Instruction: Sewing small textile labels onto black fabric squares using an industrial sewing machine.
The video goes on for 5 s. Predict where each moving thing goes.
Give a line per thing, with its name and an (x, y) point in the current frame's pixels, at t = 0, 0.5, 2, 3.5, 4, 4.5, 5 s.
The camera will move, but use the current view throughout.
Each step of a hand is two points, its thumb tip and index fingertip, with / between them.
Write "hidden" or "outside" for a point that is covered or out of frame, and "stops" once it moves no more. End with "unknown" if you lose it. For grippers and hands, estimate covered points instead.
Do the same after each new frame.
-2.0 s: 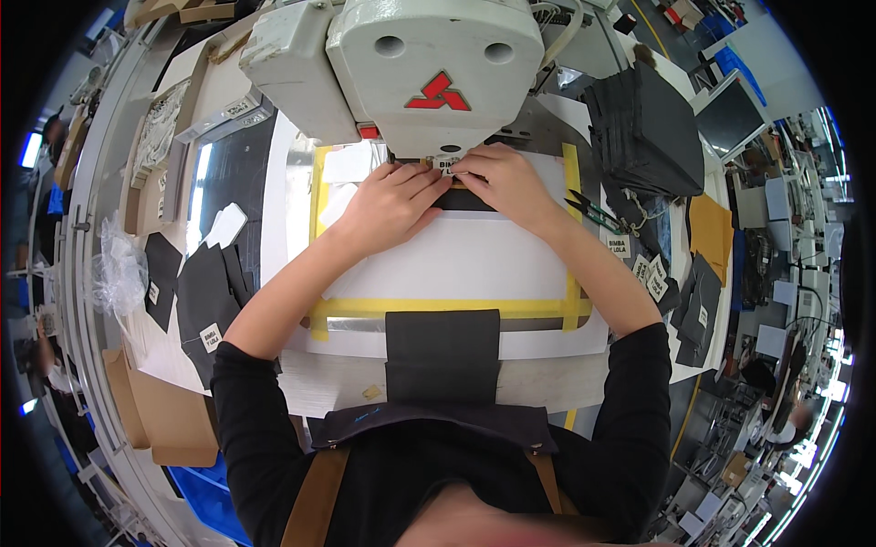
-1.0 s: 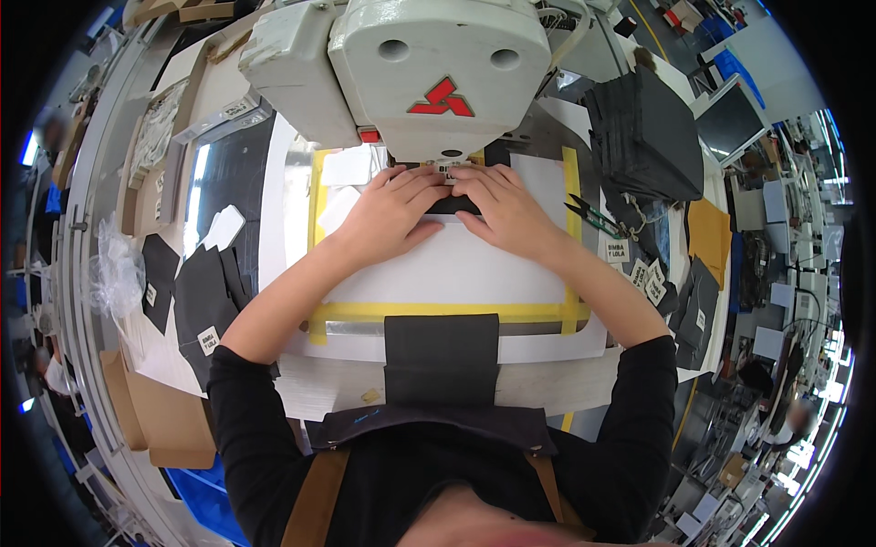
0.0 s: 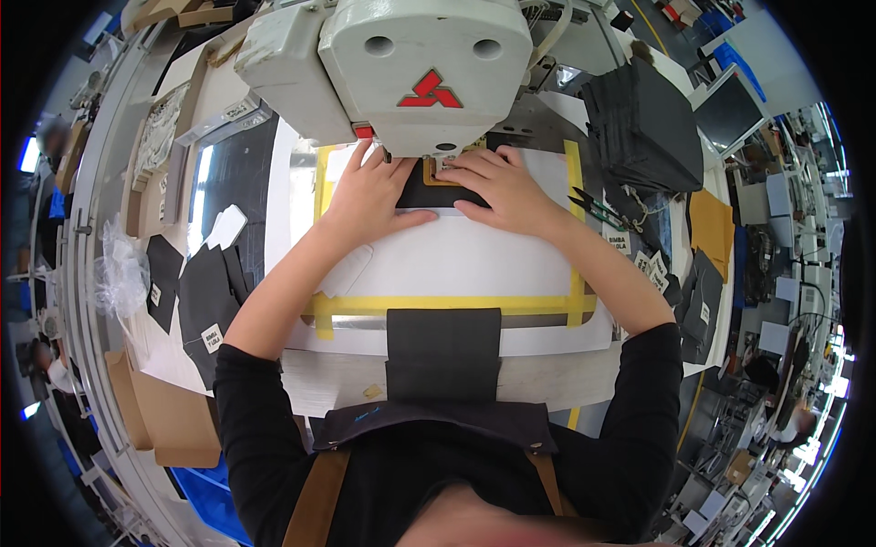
left hand: (431, 216)/(411, 150) (427, 212)/(408, 151) (391, 164)/(398, 150) (403, 192)/(425, 178) (405, 191)/(423, 176) (404, 191)/(424, 177) (395, 176)/(415, 161)
right hand: (463, 206)/(444, 176) (472, 205)/(449, 174) (484, 190)/(467, 168) (461, 209)/(460, 191) (460, 209)/(459, 194) (462, 212)/(457, 196) (472, 183)/(470, 178)

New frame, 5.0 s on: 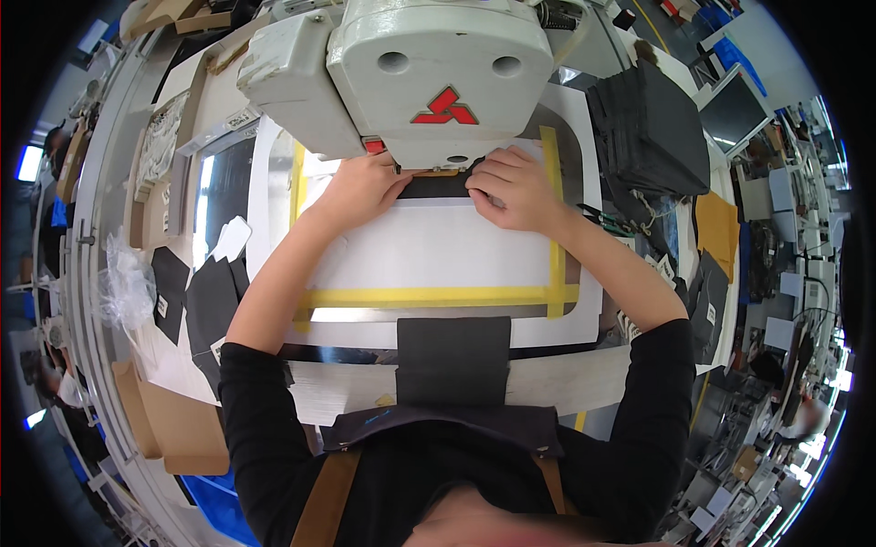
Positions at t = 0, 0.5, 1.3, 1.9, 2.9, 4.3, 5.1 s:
black fabric square: (435, 187) (426, 188) (456, 193) (480, 276) (456, 322) (427, 279) (221, 324)
cream BIMBA Y LOLA label: hidden hidden (459, 172) (488, 297) (483, 333) hidden (226, 343)
green-handled thread snips: (601, 219) (601, 219) (601, 219) (601, 219) (575, 205) (528, 213) (604, 194)
left hand: (402, 184)/(421, 169) (376, 192)/(383, 166) (410, 207)/(413, 203) (430, 327)/(447, 320) (492, 377)/(513, 372) (399, 230)/(406, 219) (224, 375)/(223, 358)
right hand: (479, 190)/(478, 186) (480, 190)/(478, 183) (499, 210)/(503, 188) (546, 315)/(540, 308) (573, 200)/(590, 195) (522, 201)/(547, 190) (592, 178)/(608, 171)

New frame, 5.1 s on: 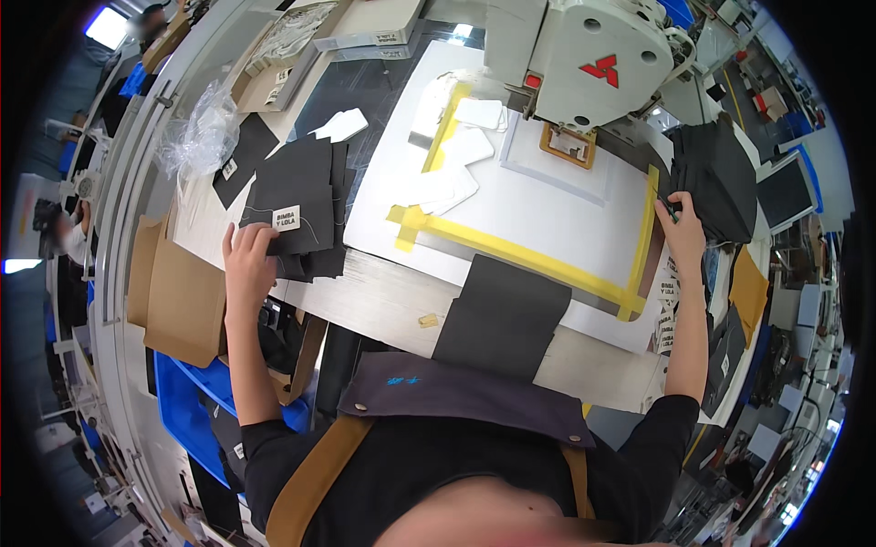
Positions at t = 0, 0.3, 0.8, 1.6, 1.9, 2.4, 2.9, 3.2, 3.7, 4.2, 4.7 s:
black fabric square: (290, 198) (283, 181) (290, 204) (283, 207) stops
white adhesive backing patch: (427, 190) (427, 190) (427, 190) (429, 183) (508, 236) (530, 257) (544, 256) (552, 238) (543, 201) (555, 186) (552, 178)
white release paper: hidden hidden hidden hidden hidden hidden (517, 274) (449, 228) hidden hidden hidden
left hand: (265, 252)/(275, 232) (279, 226)/(276, 221) (289, 247)/(273, 225) (424, 187)/(423, 175) (498, 229)/(513, 204) (526, 255)/(547, 232) (526, 262)/(544, 251) (453, 219)/(457, 213) (530, 211)/(537, 182) (533, 192)/(540, 189) (530, 182)/(543, 178)
right hand: (658, 202)/(672, 202) (657, 206)/(670, 204) (663, 217)/(679, 203) (618, 258)/(627, 241) (551, 272)/(542, 258) (567, 259)/(551, 257) (563, 250)/(558, 257) (581, 237)/(576, 244) (576, 205)/(570, 208) (572, 205)/(571, 192) (550, 221)/(557, 185)

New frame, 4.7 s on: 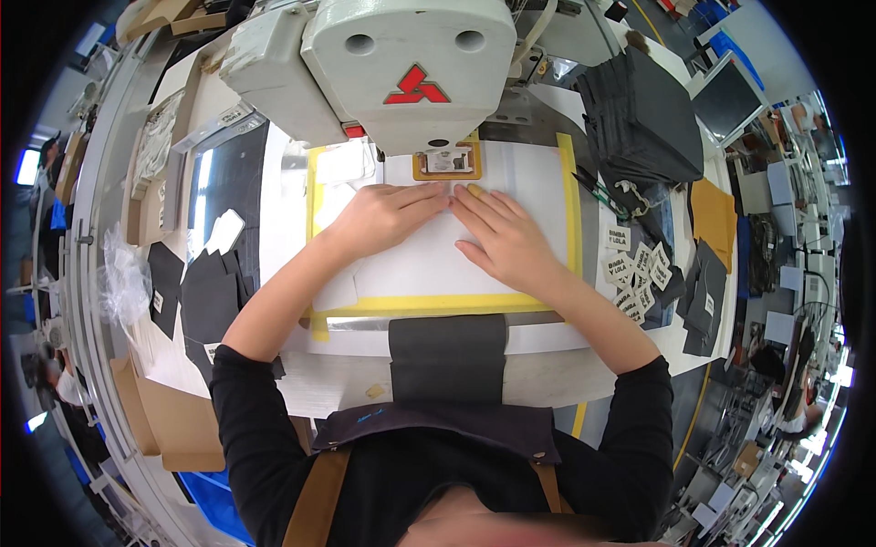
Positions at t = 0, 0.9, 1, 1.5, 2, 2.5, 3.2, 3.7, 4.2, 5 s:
white adhesive backing patch: (450, 193) (452, 161) (453, 160) (453, 161) (448, 159) stops
left hand: (424, 212)/(436, 202) (471, 235)/(465, 168) (472, 235)/(466, 167) (479, 238)/(466, 167) (461, 229)/(468, 179) (455, 326)/(463, 280) (474, 251)/(464, 190) (477, 256)/(464, 191) (474, 238)/(473, 181) (479, 224)/(468, 159)
right hand: (462, 244)/(455, 202) (465, 234)/(456, 190) (467, 234)/(457, 190) (466, 234)/(458, 192) (497, 269)/(495, 227) (491, 333)/(502, 289) (479, 203)/(476, 175) stops

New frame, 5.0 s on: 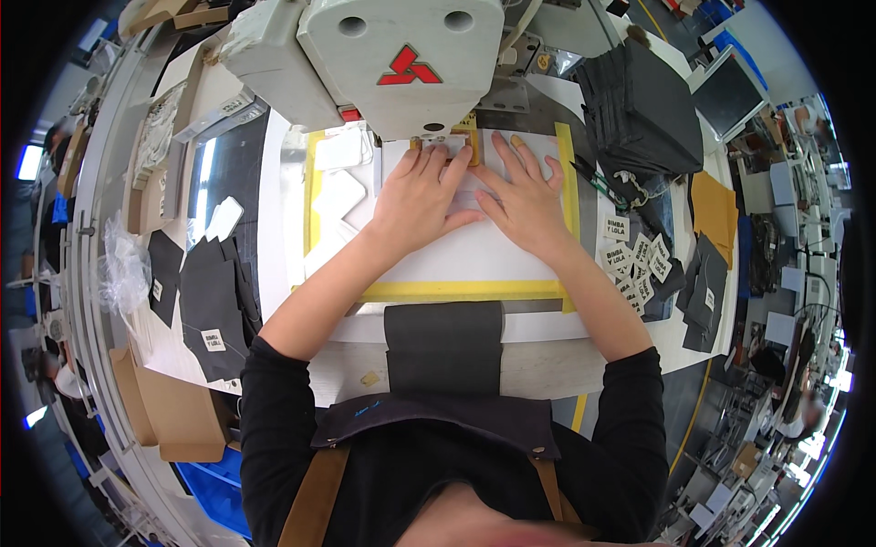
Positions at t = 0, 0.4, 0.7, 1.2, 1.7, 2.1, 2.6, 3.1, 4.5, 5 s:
stack of black fabric squares: (443, 349) (443, 349) (443, 349) (456, 351) (452, 374) (464, 377) (468, 301) (470, 297) (454, 284) (444, 307)
black fabric square: hidden hidden hidden hidden hidden hidden hidden (462, 294) (518, 253) (515, 239)
left hand: (478, 214)/(466, 149) (473, 207)/(465, 152) (457, 200)/(463, 158) (450, 334)/(461, 302) (431, 347)/(449, 327) (439, 350)/(442, 339) (457, 250)/(472, 227) (453, 255)/(466, 229) (482, 325)/(504, 296) (449, 291)/(460, 281)
right hand: (479, 195)/(475, 170) (480, 198)/(477, 171) (488, 204)/(487, 173) (497, 339)/(511, 312) (488, 365)/(494, 366) (487, 366)/(496, 366) (499, 268)/(511, 231) (497, 273)/(514, 230) (537, 283)/(539, 225) (537, 276)/(554, 217)

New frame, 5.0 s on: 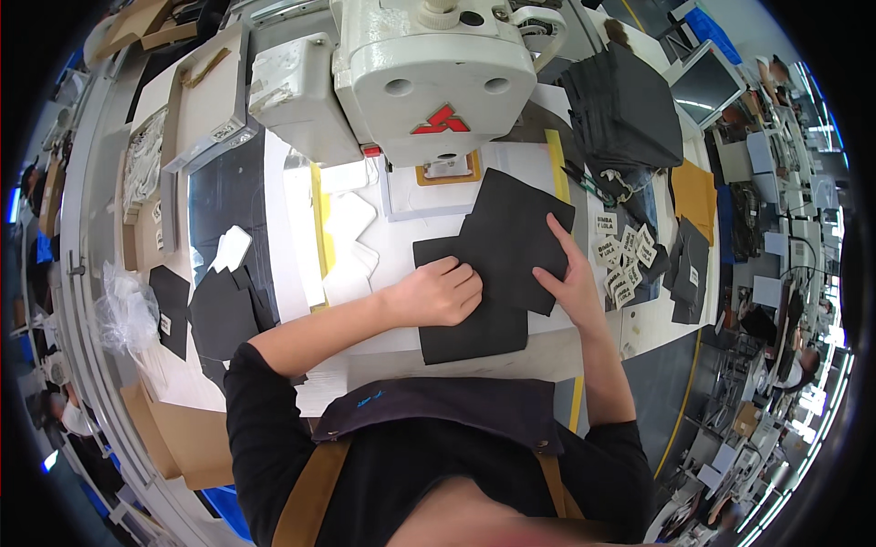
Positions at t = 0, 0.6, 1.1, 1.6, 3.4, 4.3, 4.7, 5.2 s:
black fabric square: (515, 241) (519, 193) (475, 181) (449, 186) (445, 182) stops
left hand: (459, 293)/(469, 284) (462, 238)/(470, 230) (431, 222)/(440, 209) (426, 238)/(428, 208) unknown
right hand: (536, 272)/(548, 217) (541, 221)/(557, 165) (507, 214)/(500, 188) (490, 207)/(479, 194) (481, 224)/(477, 191) (485, 231)/(493, 196) (484, 232)/(491, 197) (567, 242)/(575, 221)

